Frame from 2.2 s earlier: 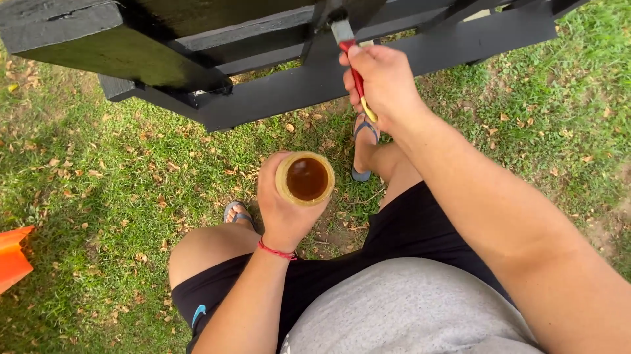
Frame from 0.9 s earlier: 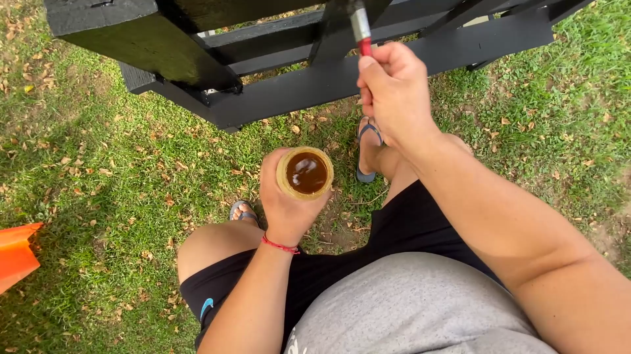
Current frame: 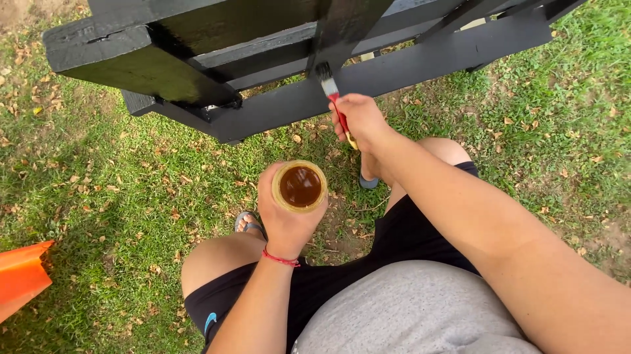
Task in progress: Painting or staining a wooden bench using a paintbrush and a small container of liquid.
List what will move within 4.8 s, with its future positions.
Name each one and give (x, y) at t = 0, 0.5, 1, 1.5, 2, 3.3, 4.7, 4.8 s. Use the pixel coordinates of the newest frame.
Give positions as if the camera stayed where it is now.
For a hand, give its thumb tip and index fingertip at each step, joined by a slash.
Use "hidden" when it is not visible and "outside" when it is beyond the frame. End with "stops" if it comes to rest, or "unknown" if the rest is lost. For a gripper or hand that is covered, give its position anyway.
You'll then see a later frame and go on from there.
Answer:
red-handled paintbrush: (335, 102) (344, 113) (377, 65) (354, 80) (299, 99) (311, 80) (367, 70) (356, 69)
open jar of varnish: (300, 187) (298, 187) (295, 188) (297, 188) (288, 197) (280, 207) (287, 202) (288, 204)
left hand: (319, 193)/(289, 165) (319, 195)/(287, 167) (320, 193)/(284, 166) (317, 195)/(283, 167) (312, 200)/(270, 172) (312, 212)/(263, 181) (314, 205)/(276, 178) (316, 202)/(277, 177)
right hand: (341, 97)/(333, 105) (352, 107)/(339, 116) (381, 73)/(366, 83) (358, 78)/(347, 87) (306, 99)/(292, 104) (317, 76)/(304, 80) (376, 71)/(355, 88) (367, 67)/(349, 83)

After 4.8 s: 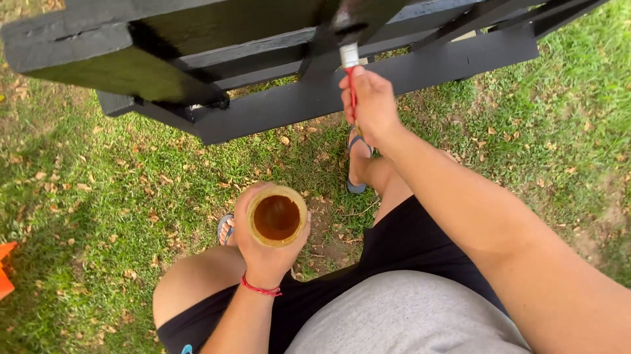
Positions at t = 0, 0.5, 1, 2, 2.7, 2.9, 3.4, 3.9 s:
red-handled paintbrush: (351, 75) (337, 101) (350, 95) (325, 89) (326, 97) (324, 86) (332, 85) (334, 93)
right hand: (362, 72)/(342, 88) (341, 94)/(331, 108) (352, 92)/(338, 108) (330, 94)/(319, 97) (333, 95)/(318, 101) (329, 85)/(314, 88) (336, 80)/(322, 86) (339, 89)/(326, 98)

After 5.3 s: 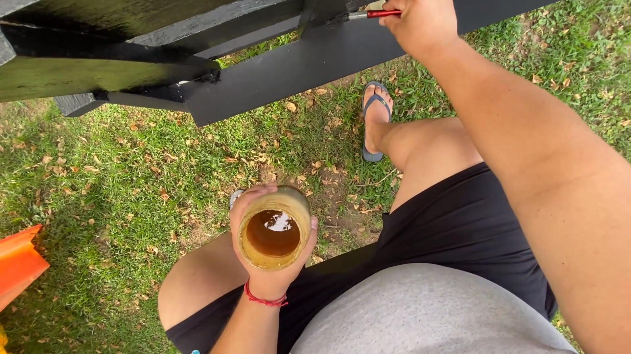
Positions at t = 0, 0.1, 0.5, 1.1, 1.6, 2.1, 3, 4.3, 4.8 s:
red-handled paintbrush: (373, 14) (372, 13) (368, 40) (344, 58) (323, 43) (321, 50) (309, 48) (387, 68) (359, 53)
right hand: (383, 18)/(386, 14) (383, 17)/(386, 14) (382, 42)/(393, 42) (350, 63)/(335, 63) (331, 42)/(318, 33) (326, 50)/(309, 49) (301, 75)/(299, 66) (396, 79)/(371, 95) (363, 55)/(348, 74)

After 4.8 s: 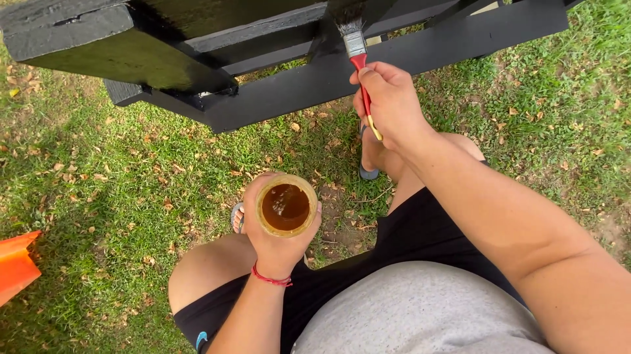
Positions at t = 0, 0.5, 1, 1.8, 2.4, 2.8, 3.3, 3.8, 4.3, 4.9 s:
red-handled paintbrush: (360, 67) (336, 68) (340, 73) (340, 83) (324, 77) (333, 90) (338, 111) (320, 79) (336, 73) (352, 76)
right hand: (363, 68)/(351, 83) (338, 81)/(334, 92) (345, 91)/(339, 80) (342, 96)/(332, 113) (327, 79)/(322, 95) (332, 91)/(322, 96) (336, 101)/(328, 109) (322, 87)/(316, 89) (341, 78)/(331, 84) (349, 86)/(339, 88)

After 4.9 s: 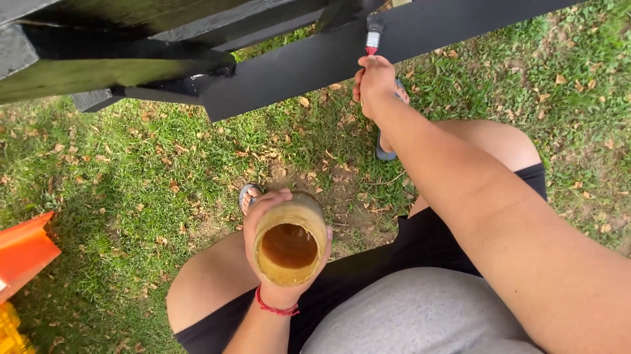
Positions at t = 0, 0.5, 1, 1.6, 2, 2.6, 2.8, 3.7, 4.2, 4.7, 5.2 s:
red-handled paintbrush: (372, 47) (355, 44) (372, 47) (393, 58) (391, 26) (523, 63) (491, 54) (392, 50) (404, 49) (383, 42) (402, 35)
open jar of varnish: (291, 240) (293, 237) (292, 239) (294, 245) (290, 251) (294, 252) (291, 255) (290, 255) (294, 251) stops
left hand: (329, 235)/(279, 200) (331, 234)/(282, 198) (330, 235)/(282, 200) (334, 246)/(281, 207) (330, 251)/(274, 213) (332, 249)/(280, 219) (333, 251)/(277, 220) (327, 264)/(273, 216) (331, 260)/(276, 214) (334, 254)/(276, 214) (335, 239)/(288, 208)
right hand: (367, 61)/(355, 63) (356, 54)/(347, 63) (372, 62)/(362, 58) (398, 72)/(389, 92) (396, 30)/(384, 64) (523, 73)/(478, 94) (509, 53)/(469, 83) (397, 50)/(383, 66) (402, 69)/(398, 78) (389, 55)/(380, 70) (400, 57)/(392, 69)

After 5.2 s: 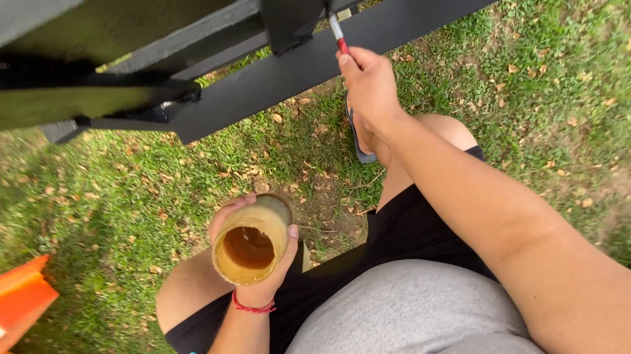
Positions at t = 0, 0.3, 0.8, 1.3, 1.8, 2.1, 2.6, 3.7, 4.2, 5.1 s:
red-handled paintbrush: (340, 39) (339, 50) (316, 55) (313, 40) (324, 52) (317, 42) (317, 41) (303, 44) (289, 62) (334, 53)
open jar of varnish: (253, 239) (259, 232) (288, 221) (294, 220) (304, 218) (301, 219) (307, 214) (286, 217) (288, 216) (294, 214)
left hand: (294, 229)/(243, 204) (301, 217)/(250, 198) (328, 209)/(274, 186) (332, 207)/(278, 183) (340, 207)/(292, 183) (338, 207)/(287, 185) (343, 205)/(292, 181) (322, 206)/(274, 184) (325, 205)/(276, 182) (332, 204)/(281, 180)
right hand: (343, 58)/(337, 70) (336, 68)/(326, 73) (316, 71)/(314, 87) (310, 59)/(306, 73) (326, 72)/(318, 81) (327, 59)/(308, 59) (323, 57)/(309, 65) (292, 62)/(287, 58) (290, 82)/(279, 76) (341, 72)/(336, 76)

